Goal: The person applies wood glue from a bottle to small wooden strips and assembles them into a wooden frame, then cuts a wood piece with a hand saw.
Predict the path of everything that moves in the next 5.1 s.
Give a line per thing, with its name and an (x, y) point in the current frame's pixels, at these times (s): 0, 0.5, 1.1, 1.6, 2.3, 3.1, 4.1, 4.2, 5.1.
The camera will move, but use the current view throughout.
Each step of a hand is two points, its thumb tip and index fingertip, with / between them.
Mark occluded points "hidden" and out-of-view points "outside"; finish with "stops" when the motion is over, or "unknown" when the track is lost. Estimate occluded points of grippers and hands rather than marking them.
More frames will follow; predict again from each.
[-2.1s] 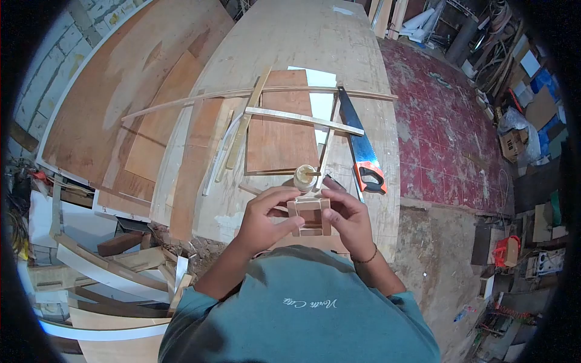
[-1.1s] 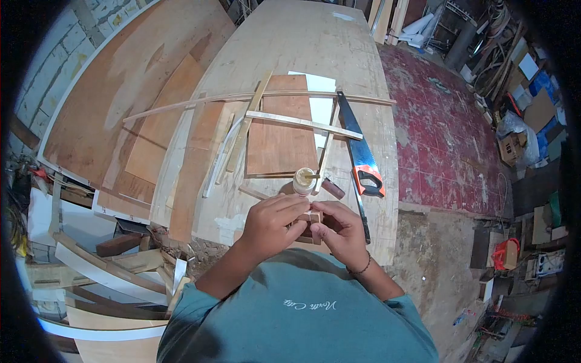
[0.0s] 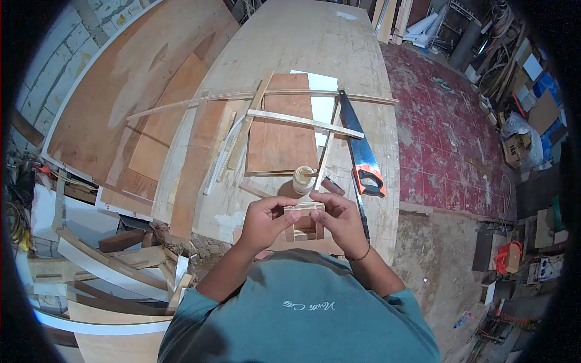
small wooden frame: (304, 222) (304, 204) (298, 210) (281, 208) (284, 200) (260, 202) (166, 183) (166, 182) (174, 176)
left hand: (299, 215)/(298, 204) (287, 199)/(287, 192) (284, 212)/(288, 206) (268, 202)/(271, 200) (279, 215)/(277, 193) (257, 211)/(254, 198) (166, 186)/(167, 186) (167, 184)/(167, 185) (169, 182)/(165, 184)
right hand: (314, 212)/(313, 193) (321, 223)/(320, 195) (309, 207)/(306, 191) (290, 198)/(284, 197) (294, 207)/(291, 207) (276, 203)/(270, 193) (245, 207)/(243, 205) (245, 206)/(243, 205) (241, 193)/(240, 193)

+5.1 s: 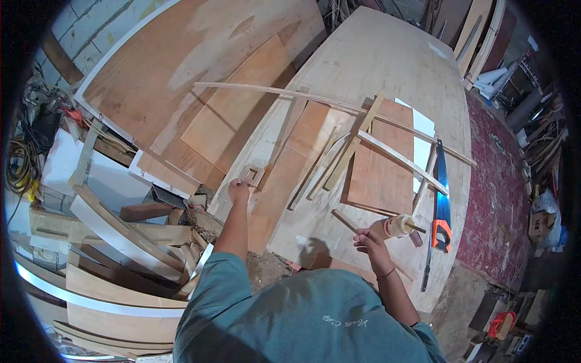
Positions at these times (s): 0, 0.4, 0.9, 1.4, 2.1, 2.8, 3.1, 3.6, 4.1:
thin black-handled saw: (428, 260) (428, 260) (428, 260) (429, 257) (454, 271) (500, 263) (506, 270) (498, 282) (474, 279)
thin wooden strip: (367, 240) (367, 240) (367, 240) (403, 258) (432, 266) (474, 287) (479, 295) (470, 302) (441, 286)
left hand: (245, 181)/(238, 181) (287, 183)/(284, 181) (372, 263)/(376, 246) (376, 253)/(385, 240) (410, 259)/(411, 254) (428, 274)/(426, 269) (430, 280)/(430, 273) (419, 285)/(420, 276) (398, 276)/(400, 268)
right hand: (362, 236)/(358, 234) (402, 249)/(399, 253) (406, 270)/(407, 267) (427, 283)/(431, 279) (448, 281)/(446, 282) (481, 287)/(480, 279) (485, 294)/(486, 284) (479, 300)/(477, 296) (458, 287)/(454, 286)

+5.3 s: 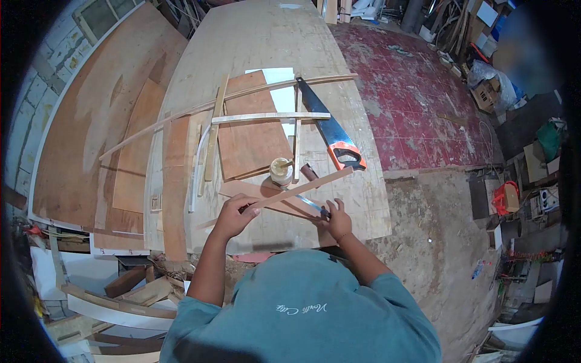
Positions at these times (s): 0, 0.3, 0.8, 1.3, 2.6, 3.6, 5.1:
thin black-handled saw: (313, 205) (382, 222) (441, 178) (437, 181) (422, 181) (380, 177) (395, 196)
thin wooden strip: (281, 196) (320, 198) (370, 194) (371, 189) (356, 190) (332, 189) (355, 191)
short flat plywood plank: (271, 199) (271, 199) (271, 199) (277, 202) (272, 211) (275, 210) (280, 210)
left hand: (258, 211)/(258, 202) (306, 208)/(307, 199) (356, 195)/(356, 183) (296, 202)/(279, 198) (296, 220)/(293, 196) (323, 222)/(318, 197) (390, 190)/(388, 186)
right hand: (323, 224)/(329, 203) (374, 224)/(382, 217) (419, 187)/(417, 189) (419, 186)/(416, 189) (406, 186)/(403, 188) (385, 196)/(387, 193) (396, 216)/(398, 203)

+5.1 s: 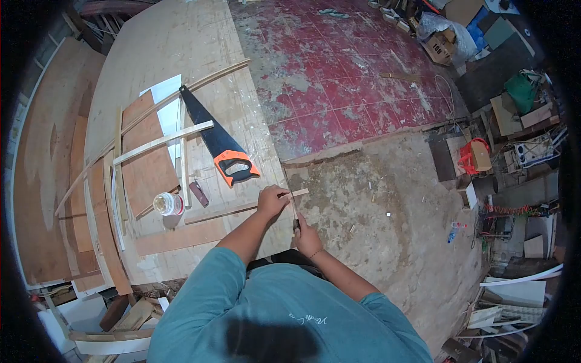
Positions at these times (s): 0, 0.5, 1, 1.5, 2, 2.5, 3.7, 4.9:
thin black-handled saw: (293, 205) (292, 204) (292, 204) (289, 190) (315, 206) (292, 186) (293, 210) (290, 194)
right hand: (298, 230)/(300, 212) (296, 229)/(299, 215) (293, 227)/(296, 216) (293, 219)/(294, 205) (313, 242)/(320, 225) (298, 216)/(302, 201) (299, 234)/(301, 217) (295, 220)/(296, 206)

